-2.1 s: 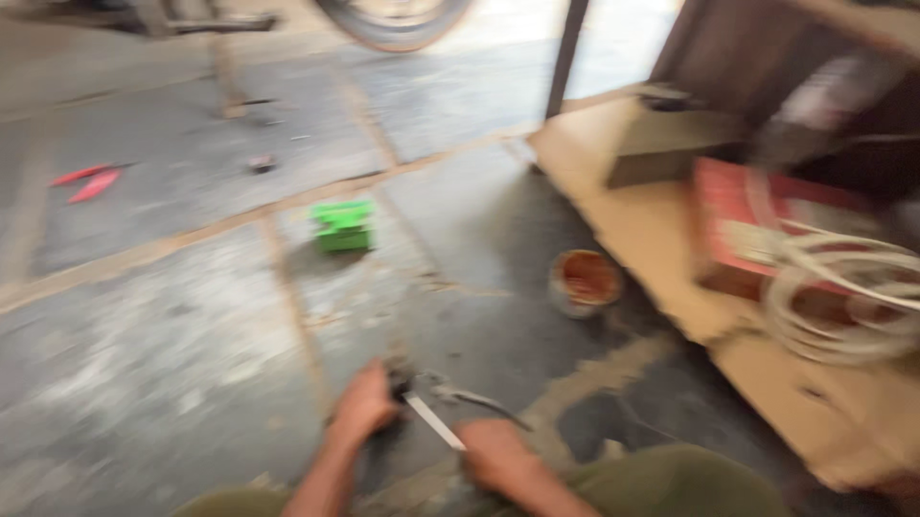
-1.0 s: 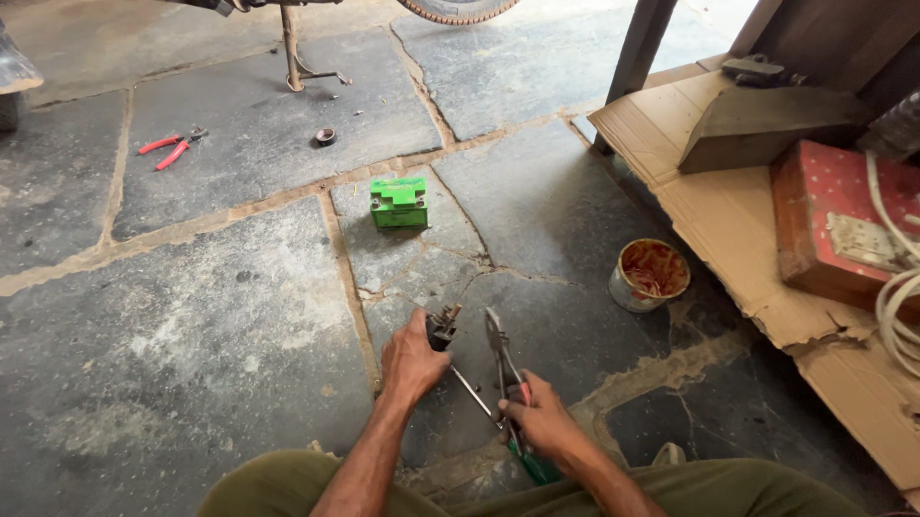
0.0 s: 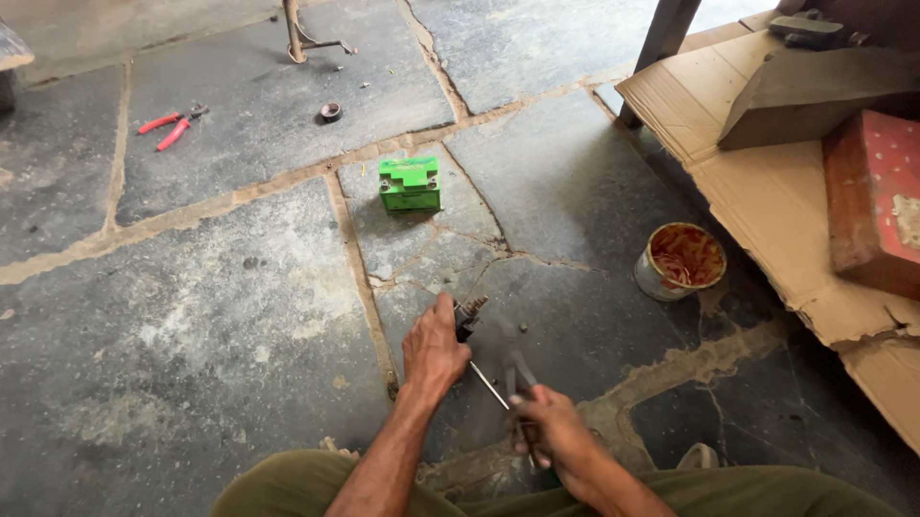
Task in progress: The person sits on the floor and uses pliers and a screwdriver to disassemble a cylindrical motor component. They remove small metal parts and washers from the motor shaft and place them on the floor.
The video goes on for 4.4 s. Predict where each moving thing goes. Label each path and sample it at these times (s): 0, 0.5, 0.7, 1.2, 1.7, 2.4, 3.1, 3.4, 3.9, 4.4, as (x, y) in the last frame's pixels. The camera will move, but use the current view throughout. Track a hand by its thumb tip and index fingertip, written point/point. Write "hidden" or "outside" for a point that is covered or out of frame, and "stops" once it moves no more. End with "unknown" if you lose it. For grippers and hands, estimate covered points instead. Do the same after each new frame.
dark cylindrical motor solenoid: (464, 319) (460, 316) (458, 313) (461, 314) (456, 311) (461, 316) (524, 359) (522, 351) (496, 342) (465, 351)
steel pliers with one red grip: (519, 381) (510, 360) (506, 360) (504, 363) (504, 355) stops
left hand: (449, 339)/(445, 312) (442, 335)/(444, 305) (440, 335)/(442, 304) (435, 337)/(442, 304) (438, 333)/(441, 305) (433, 334)/(443, 303) (496, 351)/(504, 333) (499, 346)/(511, 318) (467, 305)/(488, 322) (440, 314)/(450, 322)
right hand: (512, 394)/(515, 402) (516, 395)/(516, 368) (516, 394)/(518, 355) (522, 399)/(515, 353) (533, 394)/(518, 348) (541, 393)/(523, 351) (526, 387)/(544, 332) (503, 373)/(525, 334) (493, 367)/(515, 329) (492, 345)/(496, 331)

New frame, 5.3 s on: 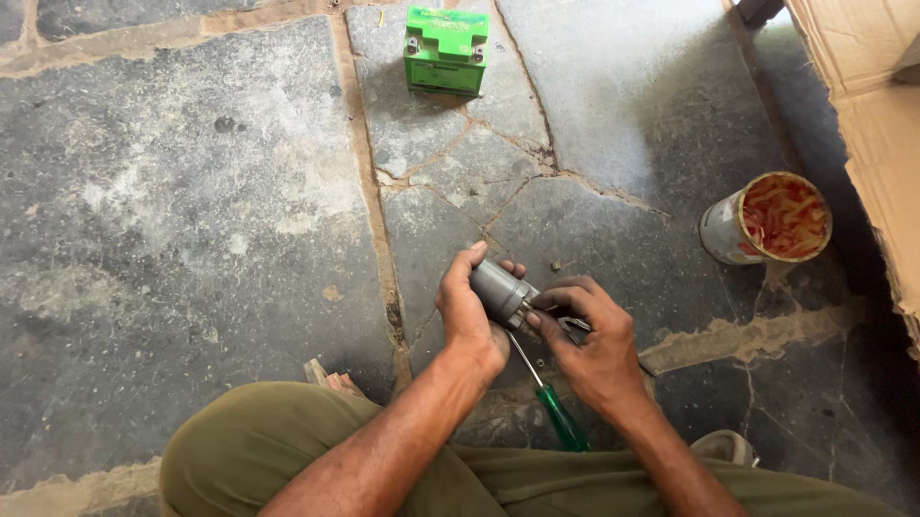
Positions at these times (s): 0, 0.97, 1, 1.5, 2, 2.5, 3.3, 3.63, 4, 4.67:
dark cylindrical motor solenoid: (502, 293) (500, 293) (501, 293) (498, 291) (497, 290) (494, 285) (489, 276) (471, 271) (474, 266) (509, 283)
green-handled screwdriver: (542, 386) (542, 386) (542, 386) (542, 386) (542, 386) (542, 386) (519, 368) (551, 386) (582, 345) (571, 303)
left hand: (477, 247)/(486, 254) (478, 246)/(488, 257) (479, 246)/(488, 257) (477, 247)/(491, 260) (475, 246)/(486, 257) (470, 238)/(479, 248) (468, 221)/(479, 238) (454, 220)/(480, 237) (453, 217)/(483, 238) (486, 231)/(526, 260)
right hand: (533, 319)/(539, 300) (535, 324)/(537, 304) (535, 325)/(537, 304) (534, 325)/(539, 297) (534, 323)/(538, 295) (549, 321)/(557, 309) (523, 391)/(542, 364) (538, 354)/(550, 343) (576, 293)/(559, 295) (546, 315)/(561, 258)

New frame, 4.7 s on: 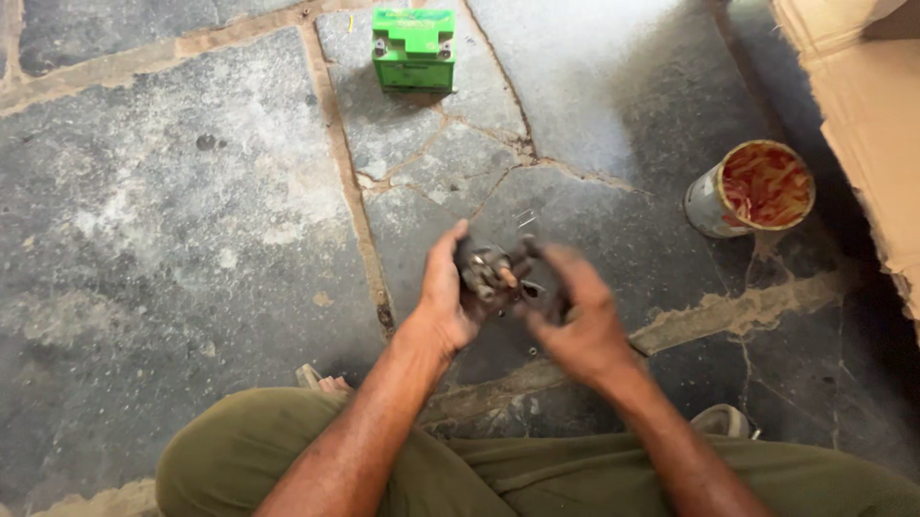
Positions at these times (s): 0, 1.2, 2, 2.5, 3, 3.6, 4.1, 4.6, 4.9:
dark cylindrical motor solenoid: (486, 273) (509, 256) (464, 221) (455, 219) (455, 220) (468, 217) (470, 216) (451, 218) (465, 223)
green-handled screwdriver: (549, 287) (606, 294) (521, 262) (597, 256) (513, 297) (568, 266) (513, 283) (589, 298) (559, 306)
left hand: (459, 223)/(501, 249) (533, 286)/(521, 266) (506, 242)/(482, 216) (497, 237)/(473, 211) (498, 239)/(475, 214) (508, 232)/(468, 204) (498, 240)/(470, 211) (496, 232)/(459, 209) (505, 239)/(466, 198)
right hand: (521, 301)/(532, 243) (608, 249)/(594, 249) (544, 286)/(542, 256) (553, 294)/(552, 270) (536, 307)/(537, 280) (559, 297)/(570, 256) (533, 309)/(532, 259) (619, 354)/(605, 294) (599, 349)/(575, 305)

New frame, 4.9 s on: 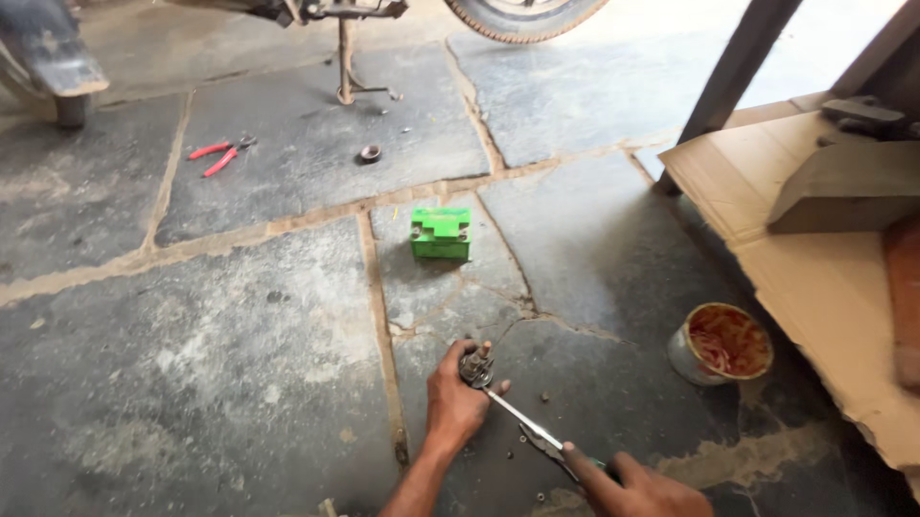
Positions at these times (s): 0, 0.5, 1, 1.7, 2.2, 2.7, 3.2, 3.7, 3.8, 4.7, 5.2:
left hand: (508, 383)/(477, 349) (509, 395)/(483, 357) (513, 398)/(487, 366) (497, 390)/(480, 370) (492, 388)/(477, 366) (496, 399)/(478, 359) (485, 387)/(468, 351) (495, 397)/(481, 365) (506, 395)/(482, 364) (516, 389)/(481, 362) (515, 388)/(473, 358)
right hand: (600, 492)/(574, 446) (570, 496)/(550, 458) (583, 500)/(565, 456) (574, 512)/(546, 465) (583, 515)/(554, 459) (580, 505)/(568, 451) (569, 489)/(560, 441) (568, 477)/(557, 443) (569, 476)/(554, 440) (556, 460)/(549, 432) (558, 472)/(549, 444)

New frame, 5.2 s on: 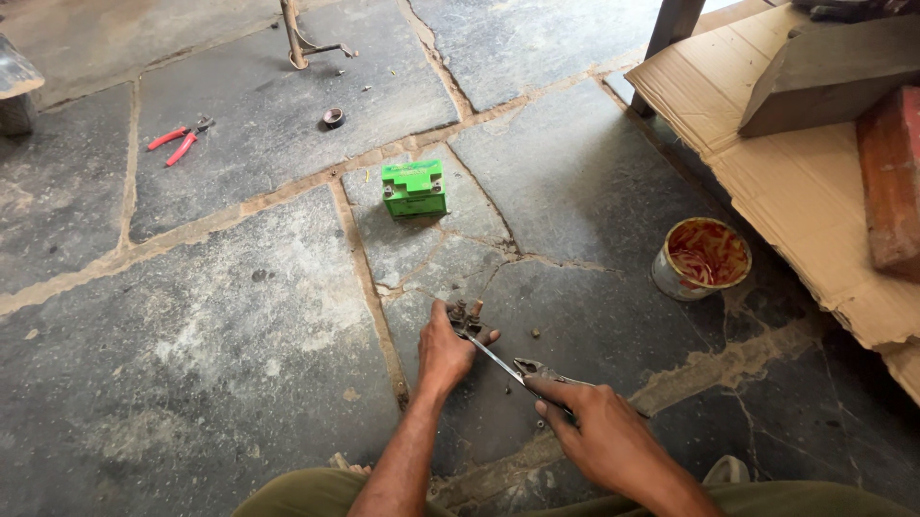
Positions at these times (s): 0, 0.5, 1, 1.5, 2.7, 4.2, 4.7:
dark cylindrical motor solenoid: (464, 320) (465, 324) (464, 323) (466, 325) (464, 326) hidden (474, 376)
green-handled screwdriver: (526, 383) (528, 388) (528, 385) (528, 392) (537, 390) hidden (559, 468)

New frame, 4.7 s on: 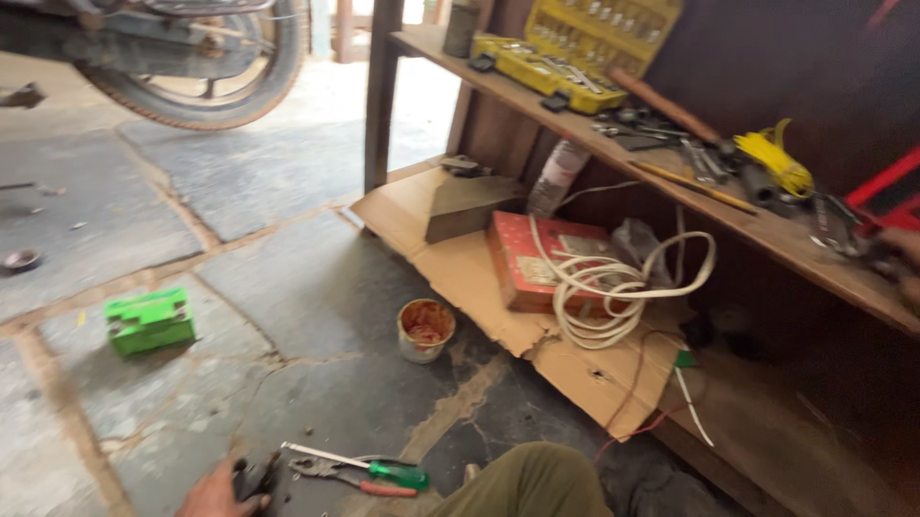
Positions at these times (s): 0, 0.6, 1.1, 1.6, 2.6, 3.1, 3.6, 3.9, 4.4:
dark cylindrical motor solenoid: (256, 481) (236, 480) (248, 442) (221, 445) (228, 439) (211, 428) (215, 420) (216, 420) (222, 424)
thin flat metal blade tool: hidden hidden (301, 408) (294, 423) (280, 456) (298, 394) (250, 400) (269, 404) (251, 430)
left hand: (260, 506)/(234, 457) (242, 515)/(216, 459) (245, 481)/(224, 451) (223, 475)/(205, 442) (223, 475)/(207, 422) (235, 451)/(210, 401) (243, 441)/(207, 415) (246, 440)/(212, 400) (246, 433)/(211, 415)

